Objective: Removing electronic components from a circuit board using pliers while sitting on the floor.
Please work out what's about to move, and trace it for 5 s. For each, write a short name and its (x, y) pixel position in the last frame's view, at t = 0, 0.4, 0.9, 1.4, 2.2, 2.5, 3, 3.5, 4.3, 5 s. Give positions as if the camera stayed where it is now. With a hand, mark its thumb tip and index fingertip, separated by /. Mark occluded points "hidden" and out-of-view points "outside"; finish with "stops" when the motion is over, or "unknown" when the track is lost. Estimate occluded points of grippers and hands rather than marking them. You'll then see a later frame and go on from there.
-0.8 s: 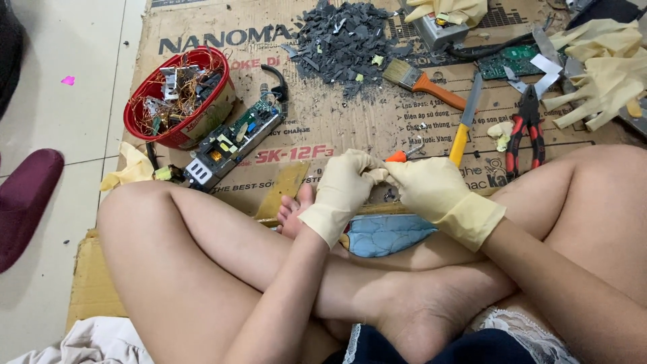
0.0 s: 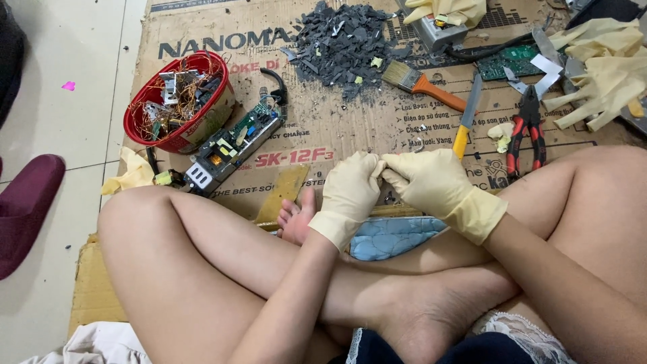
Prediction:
small pale yellow latex piece: (380, 168) (379, 169) (382, 166) (384, 167) (373, 167) (370, 177) (375, 172) (375, 172) (383, 175) (389, 186)
left hand: (375, 171)/(374, 179) (371, 170)/(377, 183) (385, 161)/(375, 178) (374, 153)/(365, 144) (378, 164)/(376, 179) (375, 177)/(374, 178) (376, 171)/(379, 166) (375, 171)/(377, 172) (383, 175)/(384, 177) (390, 187)/(385, 183)
right hand: (384, 172)/(380, 161) (391, 169)/(394, 174) (387, 169)/(398, 170) (389, 173)/(391, 161) (383, 174)/(384, 166) (378, 185)/(381, 173) (378, 176)/(379, 174) (379, 174)/(395, 177) (389, 182)/(387, 173) (388, 187)/(397, 188)

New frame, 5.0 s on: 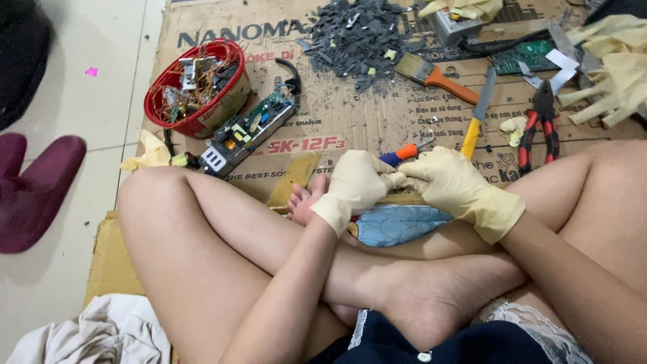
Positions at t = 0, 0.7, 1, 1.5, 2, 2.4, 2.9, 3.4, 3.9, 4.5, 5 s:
small pale yellow latex piece: (398, 179) (403, 170) (405, 168) (410, 169) (409, 165) (416, 162) (421, 165) (419, 162) (410, 165) (409, 170) (417, 165)
left hand: (400, 179)/(395, 176) (404, 166)/(401, 168) (406, 159)/(399, 170) (412, 165)/(408, 176) (410, 164)/(404, 163) (416, 161)/(411, 163) (418, 163)/(418, 165) (417, 159)/(418, 163) (410, 164)/(410, 168) (413, 169)/(413, 172) (419, 160)/(428, 173)
right hand: (398, 180)/(407, 181) (409, 174)/(410, 171) (402, 171)/(408, 169) (415, 177)/(416, 167) (415, 167)/(420, 161) (426, 165)/(425, 157) (428, 168)/(435, 168) (424, 168)/(424, 163) (417, 169)/(420, 164) (416, 174)/(419, 168) (426, 158)/(423, 166)

